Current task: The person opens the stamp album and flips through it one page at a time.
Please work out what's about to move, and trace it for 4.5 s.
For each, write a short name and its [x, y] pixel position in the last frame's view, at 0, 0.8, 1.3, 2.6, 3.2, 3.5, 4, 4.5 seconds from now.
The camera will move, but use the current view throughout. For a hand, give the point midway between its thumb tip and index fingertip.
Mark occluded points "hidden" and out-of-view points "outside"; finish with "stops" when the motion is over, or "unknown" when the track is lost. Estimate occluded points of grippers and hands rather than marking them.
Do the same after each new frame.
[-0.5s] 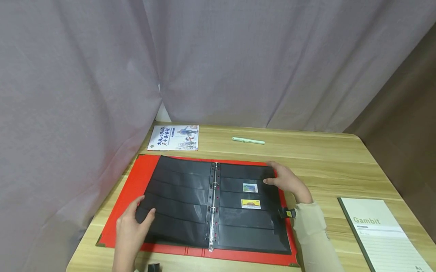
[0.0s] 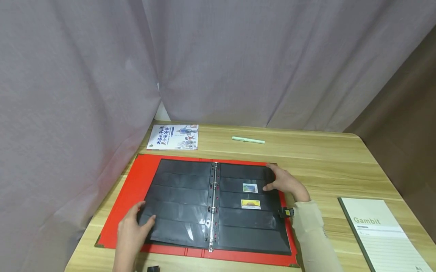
black album page with two stamps: [250, 208] [250, 208] [250, 208] [251, 207] [251, 206] [252, 205] [252, 201] [250, 199]
left hand: [157, 208] [163, 213] [172, 214] [174, 217] [174, 219] unknown
right hand: [272, 177] [273, 179] [272, 180] [282, 178] [287, 188] [287, 188] [288, 182] [284, 174]

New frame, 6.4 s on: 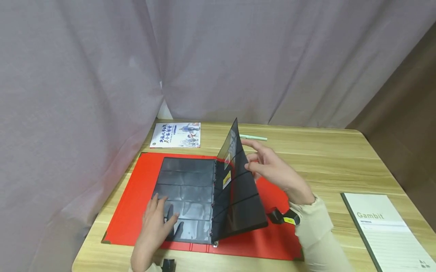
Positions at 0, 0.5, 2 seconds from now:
black album page with two stamps: [234, 187] [227, 185] [210, 186]
left hand: [181, 205] [197, 184] [209, 188]
right hand: [249, 153] [240, 153] [229, 158]

